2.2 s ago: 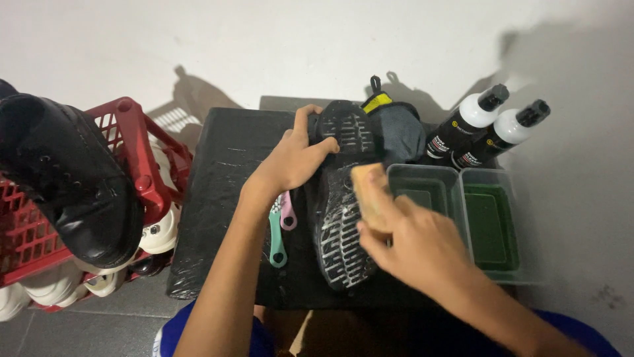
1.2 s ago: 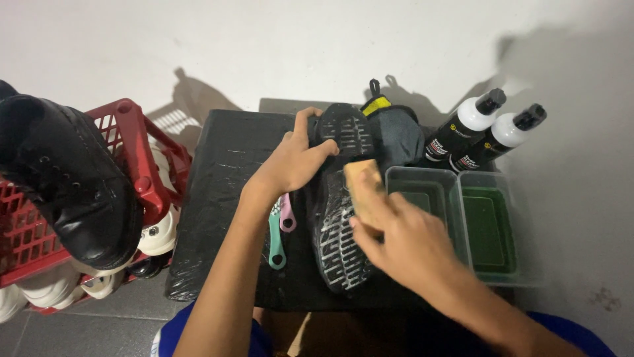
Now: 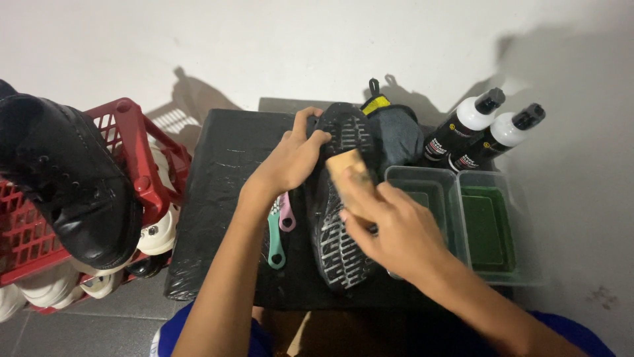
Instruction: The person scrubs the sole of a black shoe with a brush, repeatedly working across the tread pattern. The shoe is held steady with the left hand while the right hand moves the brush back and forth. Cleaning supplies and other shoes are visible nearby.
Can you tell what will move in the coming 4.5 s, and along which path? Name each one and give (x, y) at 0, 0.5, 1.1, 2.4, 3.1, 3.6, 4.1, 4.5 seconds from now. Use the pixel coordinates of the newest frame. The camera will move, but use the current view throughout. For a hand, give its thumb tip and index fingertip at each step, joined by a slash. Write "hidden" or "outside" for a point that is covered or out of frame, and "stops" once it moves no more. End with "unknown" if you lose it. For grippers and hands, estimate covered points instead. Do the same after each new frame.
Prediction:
wooden scrub brush: (354, 183) (350, 184) (364, 178) (350, 189) (375, 183) (369, 185) (360, 186) (362, 187)
right hand: (344, 217)/(343, 188) (346, 215)/(340, 191) (350, 205)/(355, 170) (342, 221)/(343, 188) (363, 205)/(367, 170) (353, 216)/(354, 178) stops

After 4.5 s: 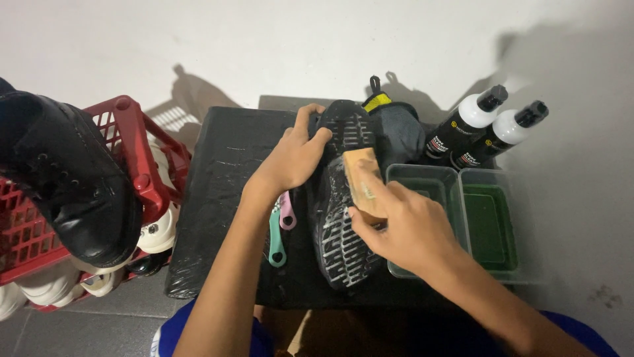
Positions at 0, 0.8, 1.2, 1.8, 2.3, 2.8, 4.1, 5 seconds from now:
wooden scrub brush: (366, 183) (368, 182) (351, 183) (362, 173) (360, 170) (344, 194) (357, 191) (367, 187)
right hand: (353, 213)/(358, 175) (352, 214)/(364, 171) (341, 219)/(340, 179) (358, 201)/(354, 168) (349, 204)/(349, 167) (344, 229)/(341, 198) (350, 226)/(349, 188) (360, 220)/(360, 167)

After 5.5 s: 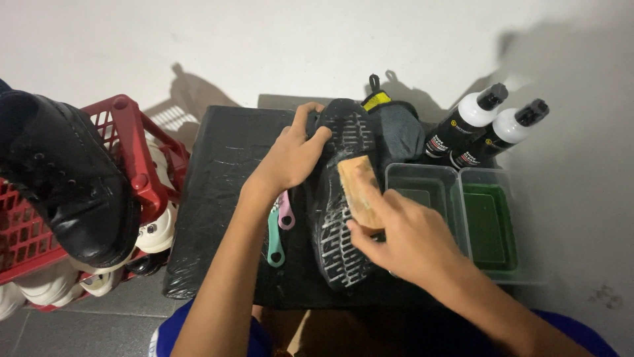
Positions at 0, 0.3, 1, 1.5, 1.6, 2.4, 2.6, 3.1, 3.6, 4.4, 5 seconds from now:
wooden scrub brush: (362, 192) (356, 199) (349, 209) (349, 210) (356, 202) (360, 173) (349, 181) (356, 175) (372, 153) (382, 140) (362, 144)
left hand: (325, 130)/(327, 117) (325, 129)/(329, 120) (327, 129)/(328, 116) (326, 129)/(328, 118) (325, 128)/(326, 117) (334, 130)/(324, 108) (334, 130)/(325, 107) (334, 132)/(325, 108) stops
right hand: (353, 228)/(354, 176) (348, 233)/(342, 184) (340, 250)/(341, 190) (345, 247)/(340, 190) (350, 236)/(343, 182) (346, 210)/(347, 178) (341, 217)/(339, 181) (347, 209)/(348, 176) (367, 187)/(365, 152) (369, 171)/(369, 137) (353, 176)/(354, 138)

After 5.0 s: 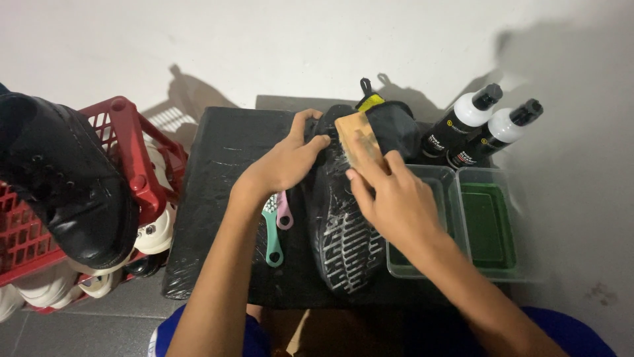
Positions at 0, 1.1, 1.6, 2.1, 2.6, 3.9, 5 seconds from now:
wooden scrub brush: (361, 146) (370, 133) (357, 134) (361, 133) (373, 128) (377, 123) (354, 129)
right hand: (351, 178)/(353, 140) (360, 162)/(361, 130) (352, 167)/(352, 135) (355, 164)/(353, 133) (366, 157)/(363, 124) (368, 148)/(369, 118) (356, 161)/(347, 130)

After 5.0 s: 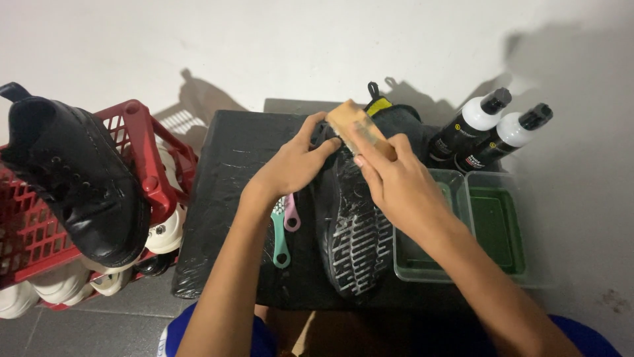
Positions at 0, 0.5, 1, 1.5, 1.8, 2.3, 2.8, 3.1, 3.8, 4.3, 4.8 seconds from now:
wooden scrub brush: (360, 132) (361, 130) (366, 122) (377, 132) (367, 140) (370, 140) (376, 142) (358, 150) (380, 146) (378, 145) (372, 147)
right hand: (362, 164)/(353, 132) (360, 160)/(357, 128) (368, 152)/(357, 122) (369, 159)/(371, 120) (356, 173)/(362, 137) (362, 173)/(363, 125) (363, 174)/(370, 126) (347, 187)/(348, 141) (362, 177)/(374, 129) (360, 177)/(366, 131) (357, 179)/(364, 132)

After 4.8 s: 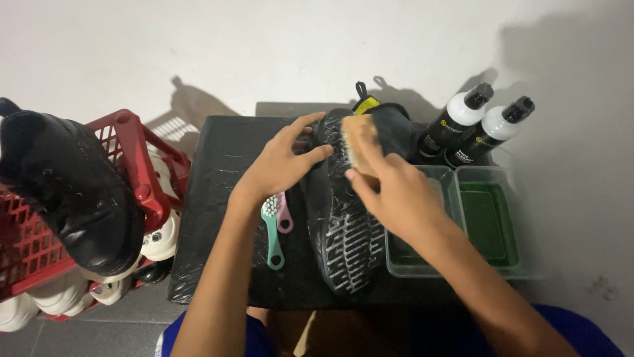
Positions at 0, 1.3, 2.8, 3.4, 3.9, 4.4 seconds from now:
wooden scrub brush: (364, 147) (368, 139) (368, 131) (357, 138) (349, 141) (358, 137)
right hand: (350, 178)/(355, 132) (355, 170)/(365, 124) (359, 166)/(370, 126) (349, 176)/(360, 132) (347, 181)/(353, 138) (354, 174)/(361, 130)

